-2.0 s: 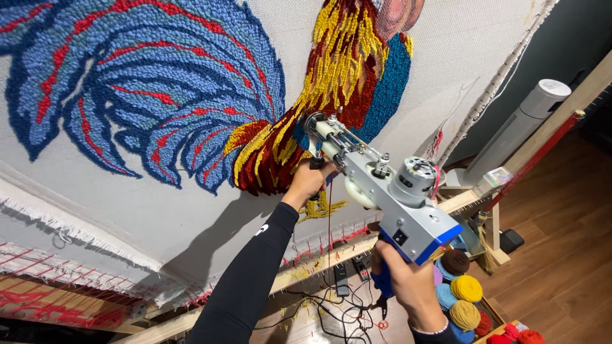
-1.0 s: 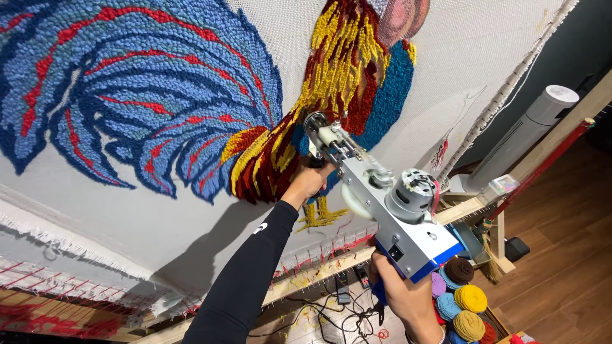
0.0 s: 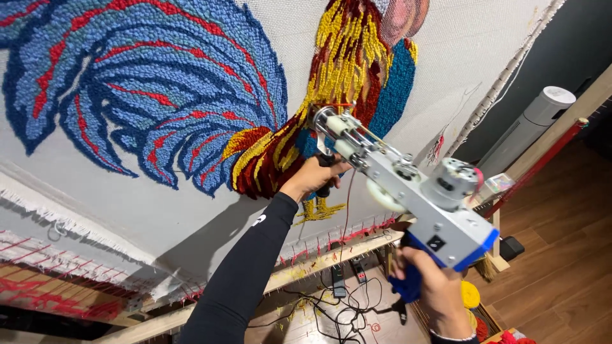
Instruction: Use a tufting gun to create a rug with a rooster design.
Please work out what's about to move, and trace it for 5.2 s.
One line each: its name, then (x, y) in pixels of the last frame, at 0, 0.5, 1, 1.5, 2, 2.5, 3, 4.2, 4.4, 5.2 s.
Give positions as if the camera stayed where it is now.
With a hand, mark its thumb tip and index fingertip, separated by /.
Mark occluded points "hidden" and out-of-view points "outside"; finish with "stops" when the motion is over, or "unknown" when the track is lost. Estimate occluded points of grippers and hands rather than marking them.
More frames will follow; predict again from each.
silver and blue tufting gun: (413, 196) (446, 209) (460, 211) (457, 208) (459, 207) (451, 211) (452, 211) (434, 205) (433, 204) (408, 192)
left hand: (350, 165)/(347, 170) (370, 179)/(369, 182) (316, 131)/(302, 129) (324, 140)/(310, 134) (314, 139)/(310, 136) (316, 130)/(311, 127) (343, 190)/(327, 177) (359, 185)/(360, 189) (362, 186)/(358, 189) (349, 166)/(342, 167)
right hand: (408, 251)/(404, 251) (446, 271)/(434, 282) (461, 274)/(449, 255) (459, 270)/(443, 244) (461, 270)/(441, 243) (458, 272)/(446, 253) (458, 273)/(444, 253) (443, 265)/(433, 260) (442, 263)/(432, 258) (409, 247)/(408, 245)

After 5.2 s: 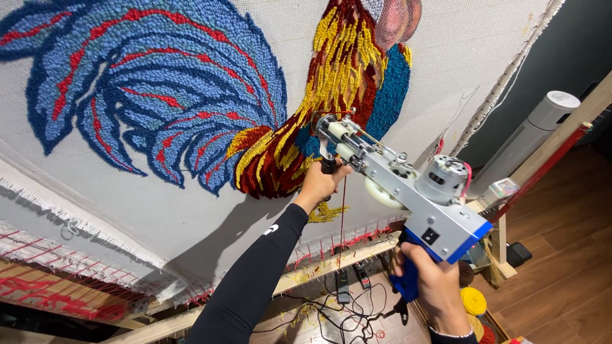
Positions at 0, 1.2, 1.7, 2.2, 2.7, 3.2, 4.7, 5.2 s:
silver and blue tufting gun: (406, 193) (386, 193) (388, 189) (393, 184) (400, 179) (440, 195) (430, 209) (455, 213)
left hand: (350, 168)/(343, 170) (330, 152)/(331, 152) (335, 150)/(333, 150) (333, 147)/(333, 149) (334, 144)/(335, 140) (366, 164)/(368, 161) (358, 181)/(361, 179) (328, 138)/(320, 129)
right hand: (407, 246)/(406, 244) (379, 240)/(380, 233) (378, 235)/(372, 224) (380, 232)/(370, 220) (382, 231)/(373, 222) (435, 256)/(424, 267) (433, 269)/(414, 248) (453, 276)/(443, 255)

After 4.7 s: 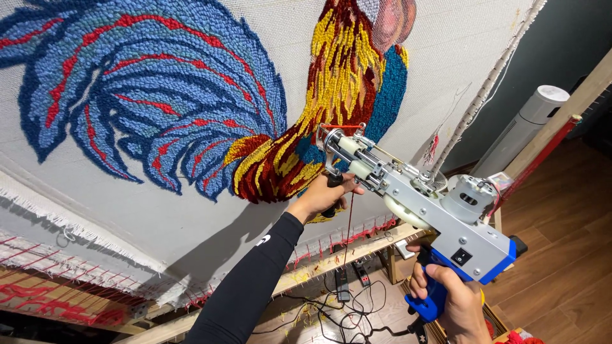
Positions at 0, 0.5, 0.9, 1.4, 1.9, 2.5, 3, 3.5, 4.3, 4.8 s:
silver and blue tufting gun: (427, 208) (451, 212) (451, 215) (451, 213) (436, 211) (430, 210) (425, 206) (394, 197) (393, 193) (394, 190)
left hand: (354, 182)/(357, 179) (324, 139)/(315, 130) (316, 124)/(313, 118) (321, 125)/(314, 124) (357, 193)/(357, 172) (360, 193)/(358, 194) (358, 188)/(356, 190) (338, 167)/(336, 166) (331, 155)/(332, 162) (331, 156)/(331, 151)
right hand: (431, 268)/(412, 247) (451, 275)/(440, 254) (454, 277)/(432, 252) (452, 275)/(430, 252) (441, 273)/(419, 251) (437, 271)/(416, 249) (431, 267)/(412, 246) (391, 251)/(385, 240) (385, 240)/(376, 233) (385, 237)/(377, 231)

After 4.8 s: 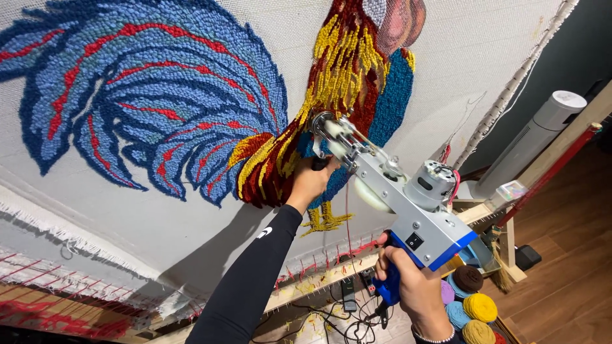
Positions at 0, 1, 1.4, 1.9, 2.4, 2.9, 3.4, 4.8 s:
silver and blue tufting gun: (399, 199) (413, 193) (417, 191) (466, 216) (460, 218) (446, 217) (435, 209) (412, 189)
left hand: (335, 165)/(335, 160) (341, 151)/(342, 160) (350, 152)/(346, 157) (384, 185)/(380, 177) (377, 189)/(376, 189) (373, 196)/(372, 202) (368, 189)/(368, 194) (347, 163)/(354, 157)
right hand: (390, 248)/(382, 241) (400, 245)/(388, 237) (410, 248)/(404, 248) (466, 284)/(452, 277) (466, 287)/(452, 268) (455, 284)/(445, 282) (444, 275)/(430, 257) (404, 242)/(392, 234)

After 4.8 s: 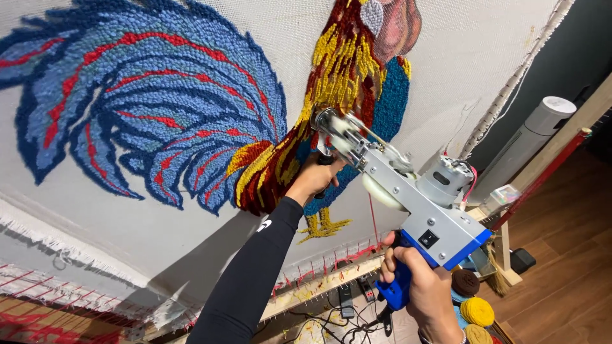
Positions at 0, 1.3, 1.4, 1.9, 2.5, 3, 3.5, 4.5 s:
silver and blue tufting gun: (408, 196) (456, 225) (451, 226) (459, 223) (403, 245) (161, 205) (174, 240) (383, 172)
red yarn strand: (373, 220) (373, 220) (373, 220) (373, 220) (256, 231) (218, 235) (410, 184) (352, 205)
left hand: (343, 170)/(350, 164) (373, 198)/(375, 199) (371, 198)/(371, 199) (378, 193)/(378, 193) (353, 214)/(355, 211) (113, 229)/(130, 234) (136, 264)/(138, 270) (316, 181)/(314, 180)
right hand: (401, 249)/(389, 241) (471, 296)/(458, 273) (467, 295)/(457, 279) (475, 290)/(463, 278) (365, 292)/(370, 284) (519, 321)/(531, 317) outside (449, 261)/(427, 231)

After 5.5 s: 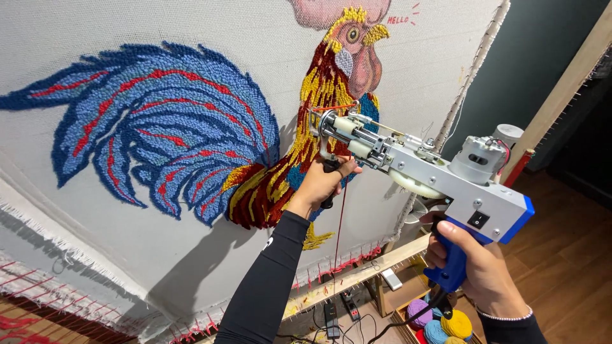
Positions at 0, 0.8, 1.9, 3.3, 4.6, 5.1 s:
silver and blue tufting gun: (438, 179) (436, 175) (413, 175) (390, 163) (429, 185) (421, 180)
left hand: (353, 161)/(355, 167) (352, 160)/(355, 165) (339, 157)/(344, 161) (325, 143)/(325, 157) (352, 168)/(357, 167) (350, 165)/(354, 166)
right hand: (442, 225)/(423, 221) (442, 222)/(423, 220) (412, 219)/(401, 218) (380, 202)/(371, 214) (434, 235)/(417, 232) (425, 228)/(418, 226)

